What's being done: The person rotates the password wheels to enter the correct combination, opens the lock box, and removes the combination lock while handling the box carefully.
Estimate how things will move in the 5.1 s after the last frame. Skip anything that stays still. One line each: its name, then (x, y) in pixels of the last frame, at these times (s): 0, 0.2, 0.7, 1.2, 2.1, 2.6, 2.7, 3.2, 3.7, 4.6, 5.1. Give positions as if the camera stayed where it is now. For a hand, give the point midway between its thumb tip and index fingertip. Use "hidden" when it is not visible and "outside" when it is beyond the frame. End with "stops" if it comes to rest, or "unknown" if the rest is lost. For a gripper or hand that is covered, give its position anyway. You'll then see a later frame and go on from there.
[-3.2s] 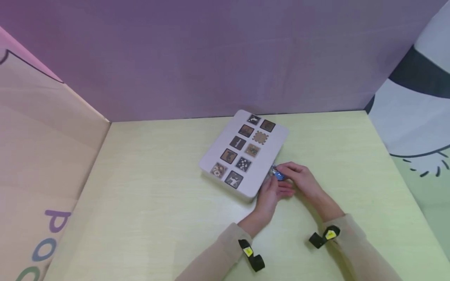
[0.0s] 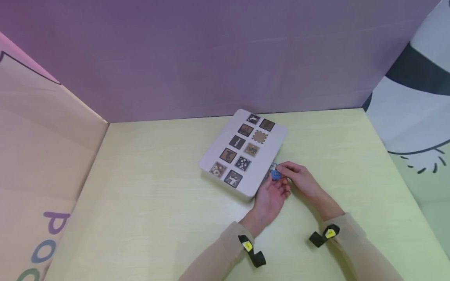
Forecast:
small blue combination padlock: (275, 173) (275, 173) (279, 174) (282, 173) (281, 180) (277, 177) (277, 177) (279, 177) (280, 175) (285, 174) (286, 175)
left hand: (277, 174) (277, 173) (280, 174) (285, 179) (283, 185) (280, 182) (280, 182) (282, 183) (282, 178) (286, 179) (288, 179)
right hand: (277, 168) (277, 168) (280, 169) (282, 169) (281, 173) (282, 174) (282, 174) (284, 175) (287, 173) (291, 173) (293, 175)

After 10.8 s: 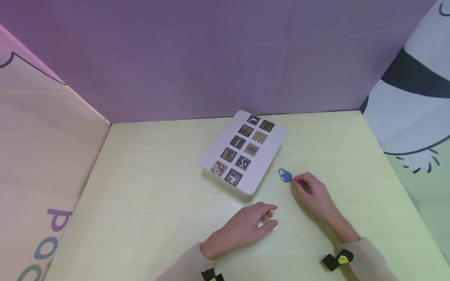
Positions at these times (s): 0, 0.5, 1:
left hand: (278, 215) (240, 209) (197, 189)
right hand: (294, 182) (298, 185) (305, 182)

